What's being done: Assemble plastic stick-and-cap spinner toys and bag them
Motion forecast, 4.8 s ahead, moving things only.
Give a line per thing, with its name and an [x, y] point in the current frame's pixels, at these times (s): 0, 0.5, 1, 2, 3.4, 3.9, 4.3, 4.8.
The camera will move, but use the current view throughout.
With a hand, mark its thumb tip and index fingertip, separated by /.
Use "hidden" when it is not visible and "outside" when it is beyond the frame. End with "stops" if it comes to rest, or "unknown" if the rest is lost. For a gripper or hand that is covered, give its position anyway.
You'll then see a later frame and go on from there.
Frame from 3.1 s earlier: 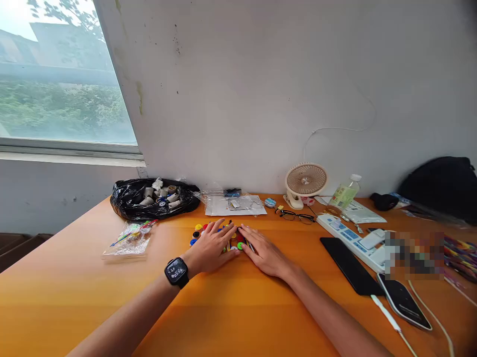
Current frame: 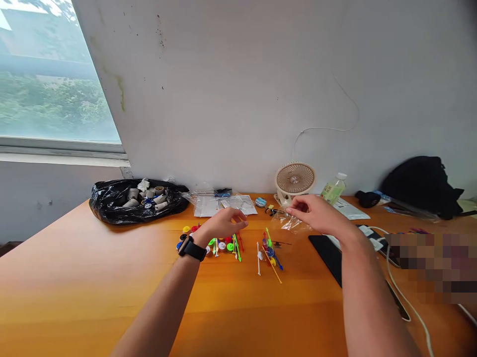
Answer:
clear plastic bag: [292, 220] [265, 193] [194, 193] [203, 197] stops
white plastic stick: [259, 259] [259, 259] [259, 264] hidden [253, 221] [258, 235] stops
white round cap: [260, 255] [260, 255] [260, 257] hidden hidden [244, 231] stops
yellow plastic stick: [272, 265] [272, 265] [272, 265] [272, 265] [272, 265] [272, 265] [277, 273] [281, 279]
yellow round cap: [273, 261] [273, 261] [273, 261] [273, 261] [273, 261] [273, 261] [277, 266] [282, 272]
left hand: [248, 223]/[248, 223] [248, 199]/[239, 199] [205, 191]/[196, 185] [243, 239]/[240, 241] [248, 228]/[251, 227] [243, 235]/[245, 232] [245, 234]/[248, 230] [247, 227]/[251, 222]
right hand: [288, 209]/[294, 214] [284, 184]/[290, 181] [257, 259]/[259, 249] [259, 218]/[259, 222] [258, 229]/[254, 228] [277, 257]/[273, 252] [275, 258]/[271, 257] [282, 266]/[276, 260]

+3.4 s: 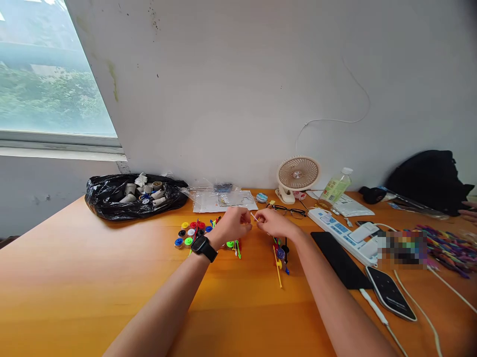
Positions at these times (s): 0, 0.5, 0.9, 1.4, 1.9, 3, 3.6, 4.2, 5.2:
white plastic stick: [253, 217] [260, 232] stops
yellow plastic stick: [278, 269] [278, 269] [278, 273] [282, 278] [278, 273] [256, 206] [255, 204] [264, 230] [264, 230]
yellow round cap: [279, 264] [279, 264] [279, 266] [284, 272] [281, 271] [255, 205] [251, 207] hidden hidden
left hand: [248, 224]/[251, 223] [243, 231]/[245, 228] [245, 230]/[248, 226] [248, 223]/[252, 218] [283, 261]/[280, 257] [257, 210]/[258, 208] [252, 218]/[254, 215] [256, 234]/[255, 234] [275, 235]/[276, 233]
right hand: [258, 225]/[255, 224] [278, 253]/[274, 248] [276, 255]/[272, 254] [284, 262]/[277, 256] [284, 251]/[277, 251] [255, 206]/[255, 204] [252, 211]/[253, 210] [275, 231]/[276, 227] [283, 235]/[279, 233]

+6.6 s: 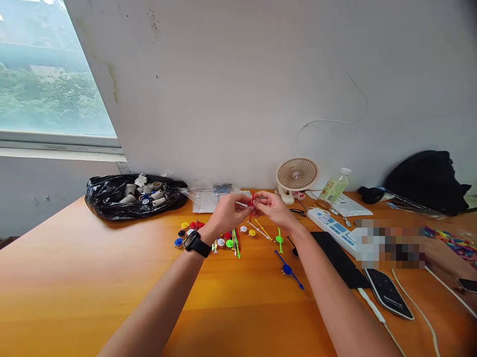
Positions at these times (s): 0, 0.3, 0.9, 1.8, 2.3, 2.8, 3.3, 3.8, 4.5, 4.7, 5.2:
red plastic stick: [252, 205] [252, 207] [262, 232] [262, 230] [262, 230] [262, 230] hidden hidden hidden hidden hidden
red round cap: [253, 202] [250, 208] hidden hidden [244, 234] [244, 234] hidden hidden hidden hidden hidden
green plastic stick: [279, 240] [279, 240] [279, 240] [281, 244] [273, 219] [257, 207] [266, 228] [264, 232] stops
green round cap: [279, 239] [279, 239] [279, 239] [280, 240] [271, 219] [255, 209] [256, 237] [250, 234] stops
black plastic stick: [293, 246] [293, 246] [293, 246] [293, 246] [293, 246] [293, 246] [293, 246] [300, 253] [279, 219] [266, 213] [254, 211]
black round cap: [295, 252] [295, 252] [295, 252] [295, 252] [295, 252] [295, 252] [295, 252] [297, 252] [276, 217] [264, 211] [250, 213]
left hand: [254, 209]/[256, 205] [255, 217]/[254, 216] [253, 249]/[251, 244] [248, 234]/[249, 225] [257, 223]/[259, 213] [259, 216]/[258, 215] [258, 243]/[260, 239] [252, 238]/[253, 233] [256, 224]/[258, 219] [266, 217]/[267, 209] [255, 223]/[251, 221]
right hand: [250, 204]/[252, 201] [250, 211]/[249, 208] [261, 224]/[257, 220] [280, 237]/[282, 232] [270, 217]/[270, 216] [255, 209]/[255, 209] [268, 224]/[266, 222] [299, 256]/[302, 247] [276, 219]/[277, 217] [265, 211]/[265, 210] [252, 213]/[253, 215]

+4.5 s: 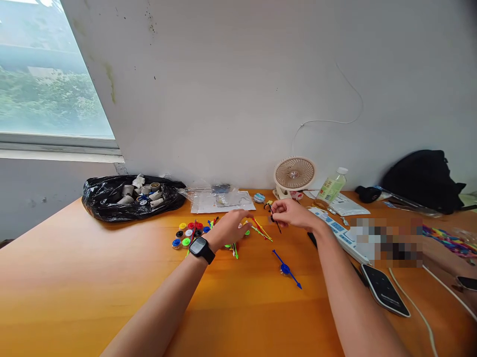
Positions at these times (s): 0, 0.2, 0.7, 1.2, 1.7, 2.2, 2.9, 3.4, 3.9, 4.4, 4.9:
black plastic stick: [275, 218] [261, 213] [250, 211] [261, 229] [260, 228] hidden hidden hidden hidden hidden hidden
black round cap: [273, 217] [260, 211] [247, 213] [257, 251] [243, 242] [242, 242] [242, 242] [242, 242] [242, 242] hidden hidden
blue plastic stick: [287, 269] [287, 269] [287, 269] [287, 269] [289, 274] [275, 239] [256, 217] [256, 210] [259, 217] [262, 228] [264, 236]
blue round cap: [285, 269] [285, 269] [285, 269] [285, 269] [285, 270] [274, 237] [255, 216] [252, 213] [252, 212] [251, 231] hidden
left hand: [253, 224]/[256, 219] [263, 217]/[264, 209] [252, 223]/[249, 222] [259, 259]/[262, 255] [244, 243]/[249, 234] [239, 232]/[243, 226] [252, 221]/[260, 215] [252, 219]/[257, 216] [253, 217]/[253, 217] [254, 235]/[257, 231] [253, 241]/[255, 234]
right hand: [273, 219]/[274, 217] [262, 212]/[262, 210] [250, 214]/[251, 215] [266, 232]/[268, 230] [283, 272]/[280, 258] [262, 232]/[260, 231] [252, 215]/[250, 206] [255, 215]/[247, 200] [250, 213]/[247, 213] [256, 226]/[255, 223] [258, 235]/[259, 224]

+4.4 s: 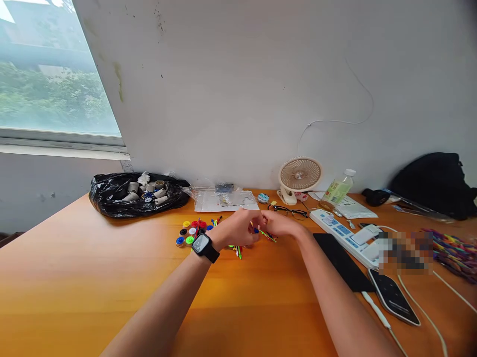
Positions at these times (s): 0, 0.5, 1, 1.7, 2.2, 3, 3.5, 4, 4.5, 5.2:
clear plastic bag: [204, 192] [204, 192] [204, 192] [204, 192] [204, 192] [197, 189] [193, 186] [191, 195] [211, 210] [207, 213]
blue plastic stick: [267, 229] [268, 236] [258, 252] hidden hidden [248, 259] stops
left hand: [258, 236]/[261, 231] [257, 242]/[259, 234] [257, 239]/[256, 227] [207, 238]/[209, 218] [207, 236]/[210, 223] [170, 210]/[181, 217] [160, 210]/[176, 215] [141, 175]/[164, 174] [211, 235]/[228, 205] [202, 220]/[217, 202]
right hand: [259, 226]/[259, 223] [262, 236]/[262, 224] [255, 236]/[256, 231] [236, 238]/[239, 219] [235, 240]/[238, 219] [189, 199]/[189, 195] [186, 194]/[187, 188] [220, 206]/[221, 203] [226, 218]/[230, 217] [213, 226]/[212, 221]

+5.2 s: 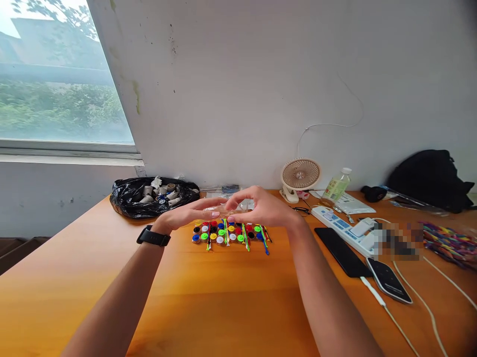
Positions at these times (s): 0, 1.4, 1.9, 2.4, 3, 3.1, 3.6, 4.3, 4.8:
clear plastic bag: [222, 210] [221, 207] [218, 213] [213, 214] [197, 197] [196, 197] [195, 200] [191, 195] [165, 228]
red round cap: hidden hidden hidden hidden hidden hidden [212, 223] [207, 215] [210, 213]
left hand: [219, 216]/[229, 201] [222, 222]/[235, 206] [218, 228]/[236, 211] [208, 229]/[222, 206] [200, 208]/[204, 195] [200, 208]/[204, 196] [200, 210]/[204, 195] [194, 205]/[197, 192] [178, 217]/[177, 193]
right hand: [231, 219]/[229, 216] [233, 214]/[226, 204] [232, 245]/[221, 233] [233, 217]/[232, 222] [212, 221]/[211, 219] [211, 223]/[210, 221] [208, 227]/[209, 223] [211, 216]/[205, 218] [209, 215]/[208, 217]

